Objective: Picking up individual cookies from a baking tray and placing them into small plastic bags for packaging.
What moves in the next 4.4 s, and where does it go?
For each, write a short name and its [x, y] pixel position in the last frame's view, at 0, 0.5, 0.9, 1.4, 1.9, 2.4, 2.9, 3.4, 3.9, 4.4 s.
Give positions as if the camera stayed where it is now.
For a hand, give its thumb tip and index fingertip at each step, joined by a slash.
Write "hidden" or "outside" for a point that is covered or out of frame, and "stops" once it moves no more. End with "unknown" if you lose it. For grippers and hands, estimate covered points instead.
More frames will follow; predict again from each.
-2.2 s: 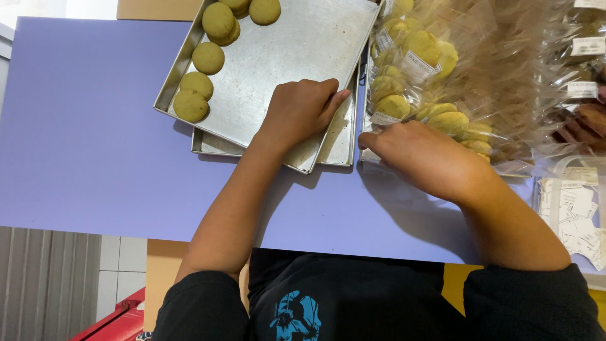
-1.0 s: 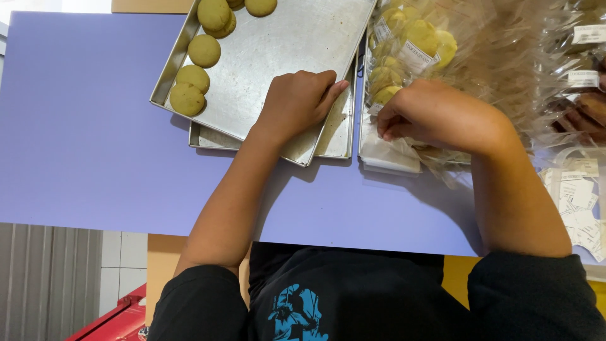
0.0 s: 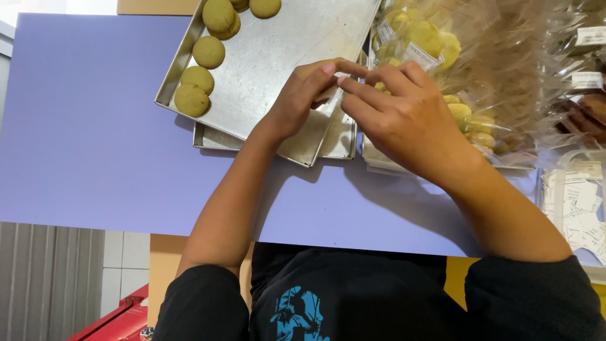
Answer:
small clear plastic bag: [343, 83] [346, 84] [353, 90] [358, 95] [360, 93] [360, 98] [355, 97] [351, 96] [353, 98] [348, 95]
left hand: [332, 62]/[367, 79] [359, 101]/[370, 126] [353, 86]/[373, 111] [363, 94]/[363, 121] [365, 99]/[360, 128] [366, 99]/[359, 130] [351, 88]/[348, 123] [342, 76]/[353, 113] [353, 84]/[344, 114] [347, 74]/[340, 108]
right hand: [363, 87]/[360, 105] [369, 80]/[367, 35] [367, 82]/[370, 82] [365, 85]/[365, 78] [374, 80]/[369, 84] [367, 107]/[369, 101] [363, 113]/[361, 115] [373, 112]/[361, 110] [364, 114]/[356, 106] [374, 96]/[354, 94]

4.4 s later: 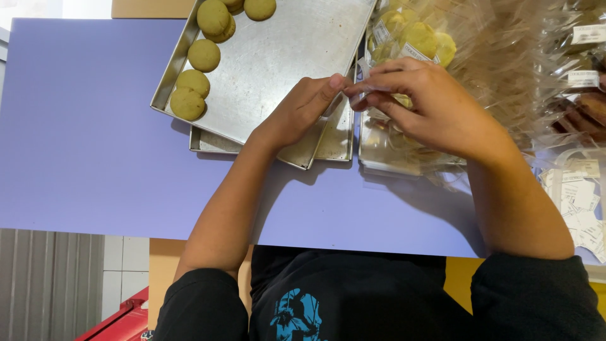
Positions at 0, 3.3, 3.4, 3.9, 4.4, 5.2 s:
small clear plastic bag: [343, 99] [332, 90] [334, 91] [344, 100] [343, 109] [344, 111]
round yellow-green cookie: hidden [432, 31] [440, 30] [428, 30] [402, 59] [368, 94]
left hand: [341, 77]/[335, 111] [334, 64]/[339, 99] [338, 66]/[342, 102] [347, 75]/[347, 108] [347, 81]/[350, 113] [349, 94]/[351, 120]
right hand: [368, 99]/[348, 97] [430, 45]/[488, 32] [431, 41]/[481, 14] [410, 47]/[439, 23] [394, 77]/[414, 45] [360, 102]/[366, 84]

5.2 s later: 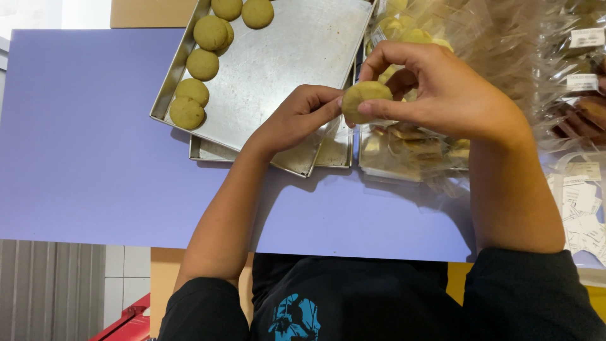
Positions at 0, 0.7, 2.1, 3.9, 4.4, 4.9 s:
small clear plastic bag: [343, 118] [334, 111] [342, 107] [340, 94] [346, 98] [346, 99]
round yellow-green cookie: [366, 101] [371, 97] [346, 102] [340, 98] [345, 102] [345, 102]
left hand: [348, 101]/[350, 127] [336, 87]/[327, 120] [360, 123]/[325, 128] [357, 107]/[315, 118] [360, 109]/[319, 120] [360, 110]/[321, 120]
right hand: [359, 110]/[364, 91] [363, 104]/[367, 82] [360, 100]/[349, 80] unknown

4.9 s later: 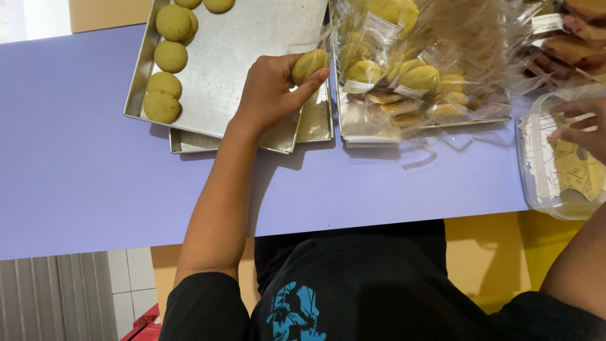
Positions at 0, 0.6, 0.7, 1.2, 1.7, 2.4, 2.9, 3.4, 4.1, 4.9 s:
small clear plastic bag: [311, 63] [308, 62] [308, 62] [309, 63] [308, 64] [311, 68] [317, 72] [316, 74] [313, 78] [310, 72]
white printed paper label: hidden [561, 128] [557, 124] [513, 79] outside [341, 7] [327, 39] [329, 66] [316, 77] [309, 73]
left hand: [326, 73]/[290, 89] [325, 73]/[285, 87] [324, 73]/[285, 88] [326, 74]/[290, 89] [326, 77]/[288, 92] [329, 82]/[293, 95] [327, 81]/[321, 76] [324, 86]/[324, 68] [318, 87]/[320, 79] [328, 85]/[302, 98]
right hand: [552, 130]/[557, 106] [547, 129]/[558, 138] unknown

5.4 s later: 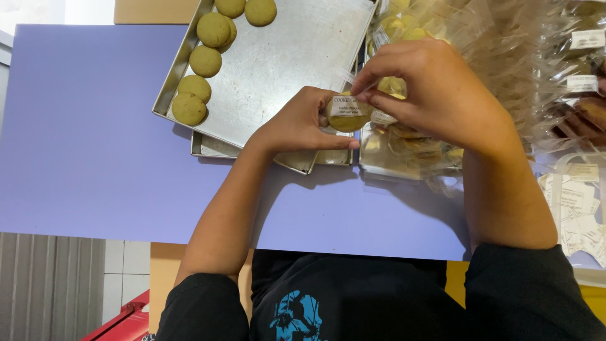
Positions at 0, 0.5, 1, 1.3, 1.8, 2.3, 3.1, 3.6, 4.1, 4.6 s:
white printed paper label: [347, 106] [345, 116] [346, 120] [346, 120] [347, 120] [347, 120] [343, 126] [342, 127] hidden hidden
left hand: [359, 146]/[346, 128] [356, 144]/[344, 132] [356, 144]/[345, 133] [356, 143]/[344, 132] [356, 144]/[343, 133] [356, 143]/[343, 131] [355, 143]/[338, 130] [361, 138]/[323, 125] [362, 136]/[330, 130] [360, 135]/[357, 132]
right hand: [357, 96]/[357, 96] [353, 110]/[356, 100] [351, 116]/[357, 107] [350, 116]/[359, 106] [350, 117]/[361, 112] [349, 107]/[360, 106] [345, 111]/[357, 114] [347, 123]/[343, 118] [347, 117]/[346, 118] [345, 107]/[357, 119]

